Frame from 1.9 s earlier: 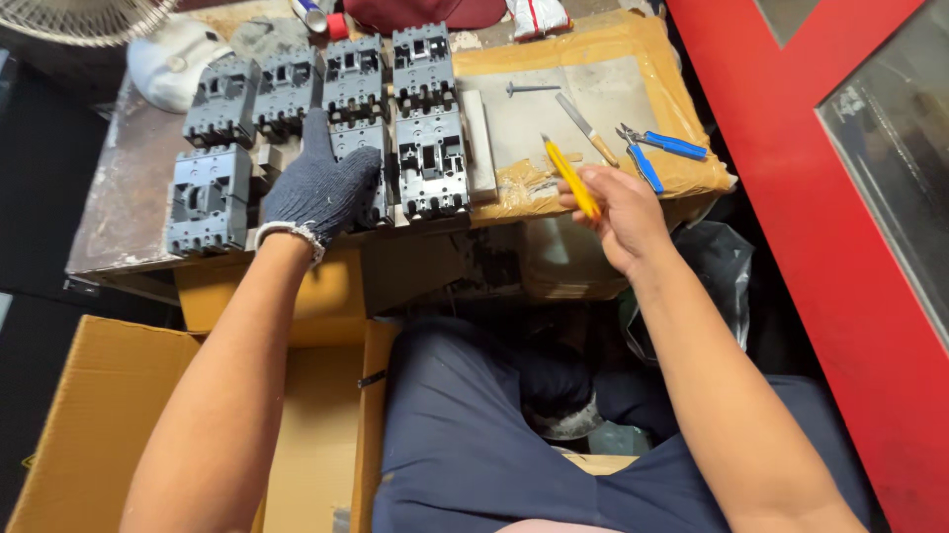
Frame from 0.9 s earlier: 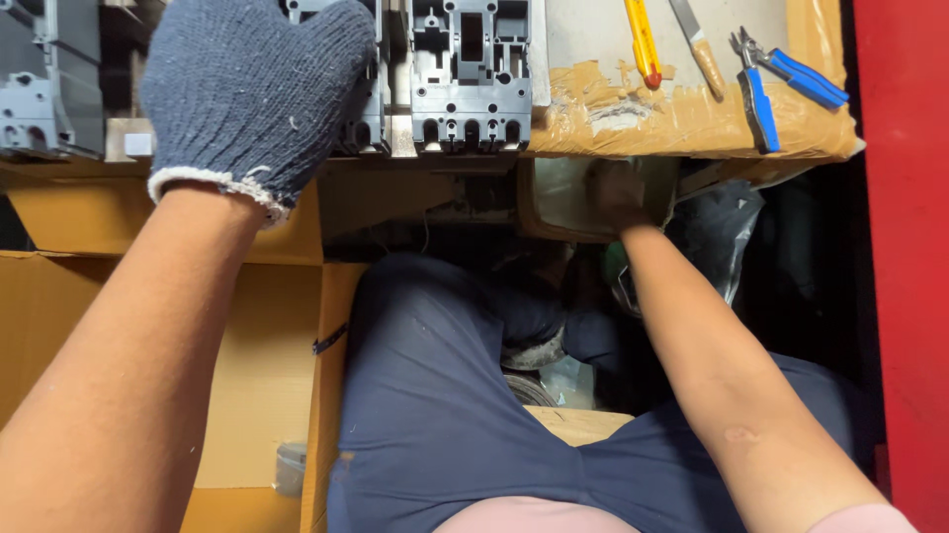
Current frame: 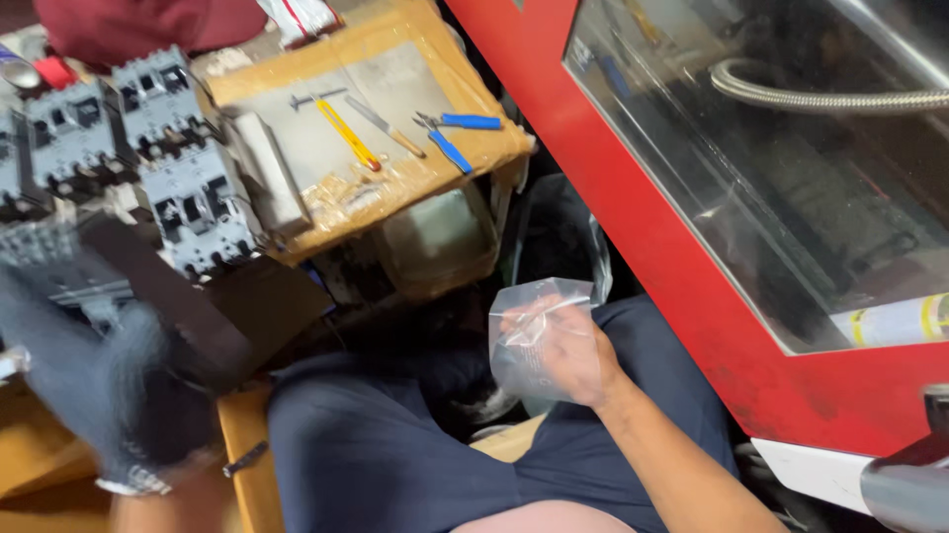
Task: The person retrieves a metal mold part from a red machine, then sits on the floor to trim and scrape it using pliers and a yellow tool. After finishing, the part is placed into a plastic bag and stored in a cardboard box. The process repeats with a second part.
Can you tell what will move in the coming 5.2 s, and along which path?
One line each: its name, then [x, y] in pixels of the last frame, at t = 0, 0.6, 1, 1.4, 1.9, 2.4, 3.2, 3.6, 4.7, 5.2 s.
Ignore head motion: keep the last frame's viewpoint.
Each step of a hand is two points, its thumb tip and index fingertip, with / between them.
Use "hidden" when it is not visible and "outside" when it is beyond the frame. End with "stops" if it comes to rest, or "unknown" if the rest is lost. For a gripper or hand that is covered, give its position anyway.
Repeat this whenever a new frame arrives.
gray molded breaker housing: [126, 293] [423, 369] [424, 361] [414, 352] [438, 369] [480, 402] [481, 380] [474, 388] [457, 389] [478, 345]
clear plastic bag: [540, 338] [511, 329] [467, 341] [480, 361] [506, 336] [502, 324] [483, 336] [482, 330] [453, 323] [474, 341]
left hand: [181, 308]/[133, 238] [404, 383]/[424, 344] [411, 379]/[421, 341] [401, 367]/[410, 337] [419, 380]/[439, 351] [461, 409]/[483, 341] [470, 416]/[441, 334] [455, 401]/[436, 331] [437, 373]/[435, 340] [455, 374]/[446, 352]
right hand: [538, 331]/[525, 313] [516, 332]/[505, 315] [503, 325]/[471, 350] [481, 351]/[491, 366] [516, 294]/[515, 321] [522, 291]/[512, 314] [500, 309]/[487, 322] [500, 311]/[485, 324] [459, 373]/[469, 370] [492, 323]/[504, 332]

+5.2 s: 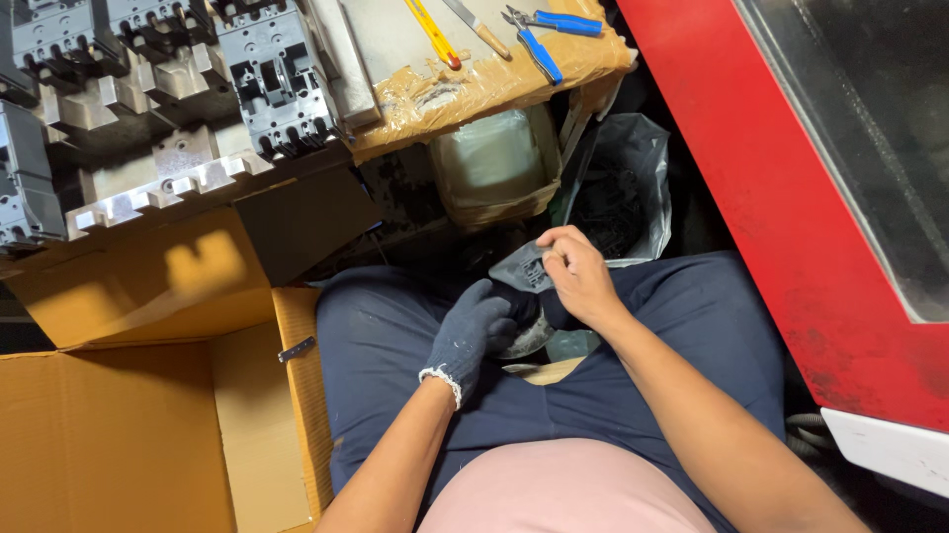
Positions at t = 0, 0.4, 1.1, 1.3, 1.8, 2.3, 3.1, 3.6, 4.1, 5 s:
gray molded breaker housing: [529, 275] [525, 303] [566, 321] [542, 276] [294, 400] [357, 437] hidden hidden hidden hidden
gray molded breaker housing: [279, 83] [279, 83] [279, 83] hidden hidden hidden hidden [343, 116] [346, 114] [307, 178]
clear plastic bag: [526, 271] [525, 303] [572, 313] [544, 272] [296, 397] [360, 436] hidden hidden hidden hidden
left hand: [504, 300]/[494, 279] [541, 298]/[537, 277] [536, 276]/[533, 245] [523, 329]/[515, 285] [298, 400]/[300, 389] [339, 432]/[333, 429] unknown
right hand: [547, 256]/[558, 267] [538, 294]/[546, 294] [595, 279]/[539, 279] [534, 306]/[521, 276] [509, 315]/[497, 294] [515, 319]/[505, 299] [524, 294]/[521, 274] [482, 171]/[503, 138] [506, 139]/[516, 144] [596, 257]/[579, 266]

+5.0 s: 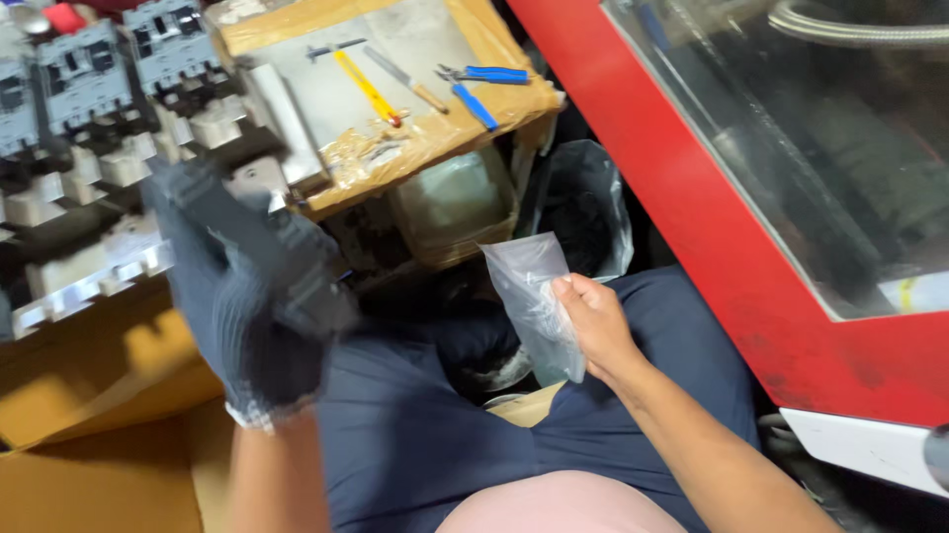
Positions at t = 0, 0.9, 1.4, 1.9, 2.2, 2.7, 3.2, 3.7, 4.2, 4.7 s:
gray molded breaker housing: [259, 244] [462, 317] [455, 317] [526, 430] [519, 392] [519, 399] [511, 378] [495, 343] [494, 340] [530, 317]
clear plastic bag: [537, 303] [522, 314] [522, 337] [533, 303] [540, 283] [546, 277] [520, 296] [486, 290] [499, 286] [543, 300]
left hand: [263, 244]/[238, 196] [450, 333]/[464, 297] [440, 329]/[451, 303] [499, 418]/[527, 368] [496, 390]/[518, 328] [490, 392]/[511, 340] [495, 370]/[497, 311] [476, 347]/[466, 305] [478, 343]/[475, 316] [487, 351]/[477, 329]
right hand: [557, 280]/[542, 291] [535, 297]/[534, 296] [527, 305]/[520, 315] [554, 270]/[536, 288] [566, 268]/[541, 272] [578, 263]/[552, 266] [544, 293]/[516, 312] [510, 342]/[515, 307] [503, 342]/[515, 341] [531, 302]/[540, 306]

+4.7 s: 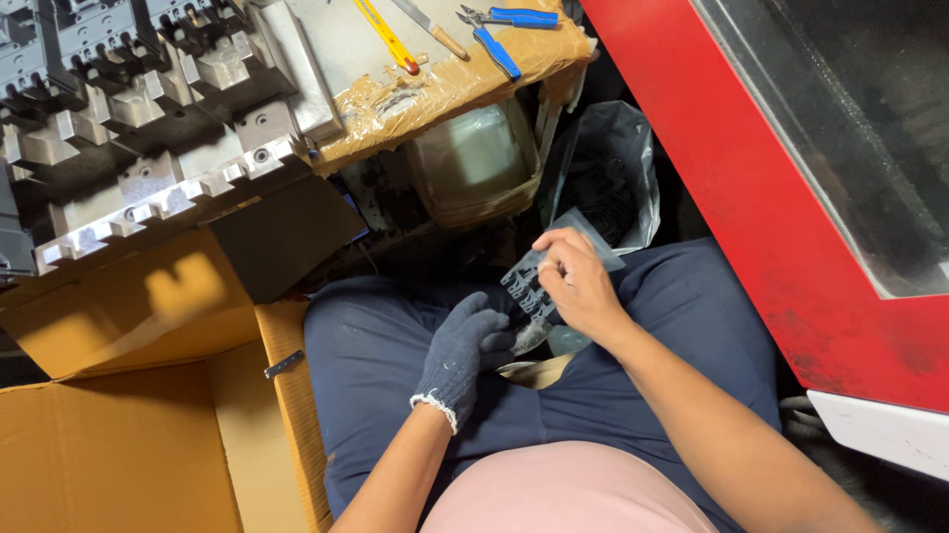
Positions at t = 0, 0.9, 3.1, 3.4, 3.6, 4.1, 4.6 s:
gray molded breaker housing: [541, 281] [528, 292] [291, 438] [275, 427] stops
clear plastic bag: [556, 264] [528, 294] [288, 441] [275, 427] stops
red sliding machine door with window: [808, 170] [808, 170] [808, 170] [808, 170] [808, 170] [808, 170] outside
left hand: [495, 314]/[488, 292] [562, 363]/[504, 271] [344, 376]/[350, 381] [270, 364]/[270, 351] [237, 332]/[226, 297] unknown

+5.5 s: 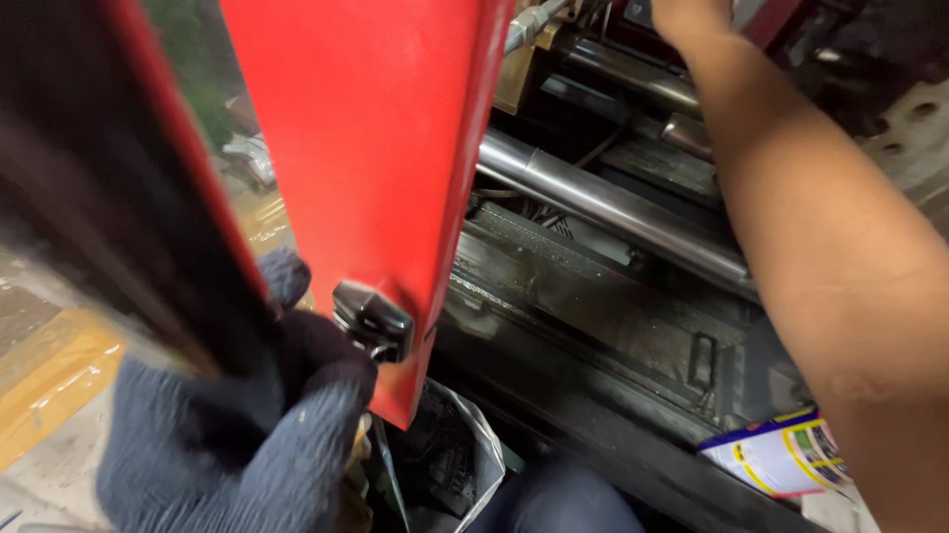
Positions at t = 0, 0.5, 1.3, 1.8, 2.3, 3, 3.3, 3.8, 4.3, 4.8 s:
blue-handled cutting pliers: [253, 531] [253, 531] [253, 531] [253, 531] [253, 531] outside outside outside outside outside
red sliding machine door with window: [282, 163] [228, 173] [293, 63] outside outside stops
left hand: [344, 358]/[278, 273] [327, 377]/[256, 304] outside/[586, 473] outside outside outside outside outside outside outside

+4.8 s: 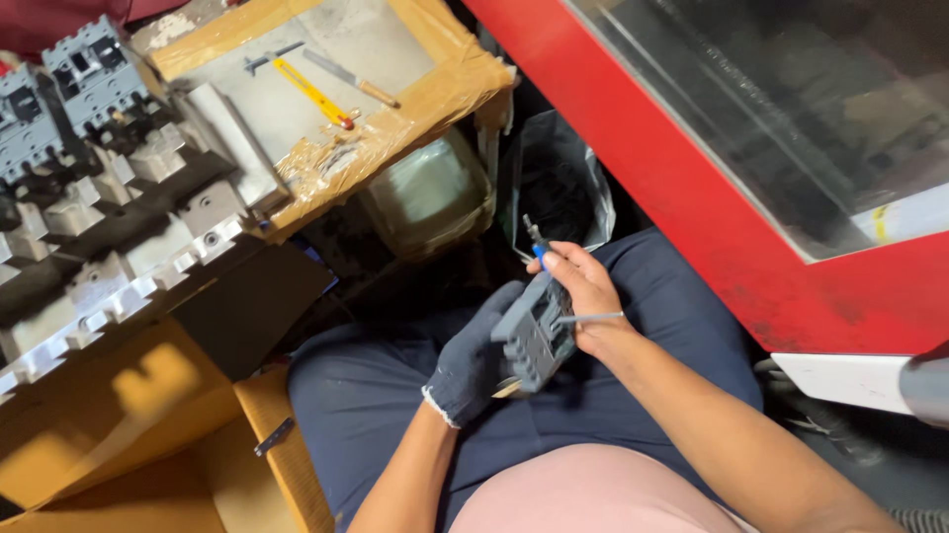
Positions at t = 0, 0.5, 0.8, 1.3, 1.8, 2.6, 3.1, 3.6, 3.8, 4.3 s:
gray molded breaker housing: [537, 332] [442, 309] [446, 306] [477, 309] [453, 301] [459, 281] [395, 256] [348, 109] stops
blue-handled cutting pliers: [538, 247] [511, 333] [504, 342] [527, 351] [539, 301] [426, 56] stops
wooden-handled metal file: [351, 78] [351, 78] [351, 78] [351, 78] [351, 78] [327, 63] [477, 154] [438, 183] [407, 164] [387, 158]
left hand: [513, 325]/[522, 288] [421, 300]/[452, 270] [440, 308]/[447, 262] [488, 334]/[474, 272] [442, 294]/[437, 255] [462, 283]/[455, 242] [397, 246]/[395, 217] [367, 121]/[364, 87] stops
right hand: [548, 262]/[539, 255] [510, 352]/[509, 312] [512, 362]/[509, 317] [529, 365]/[514, 337] [541, 292]/[530, 292] [371, 89]/[363, 60] [489, 159]/[475, 159] [442, 185]/[438, 209] [420, 177]/[417, 201] [396, 171]/[400, 194]

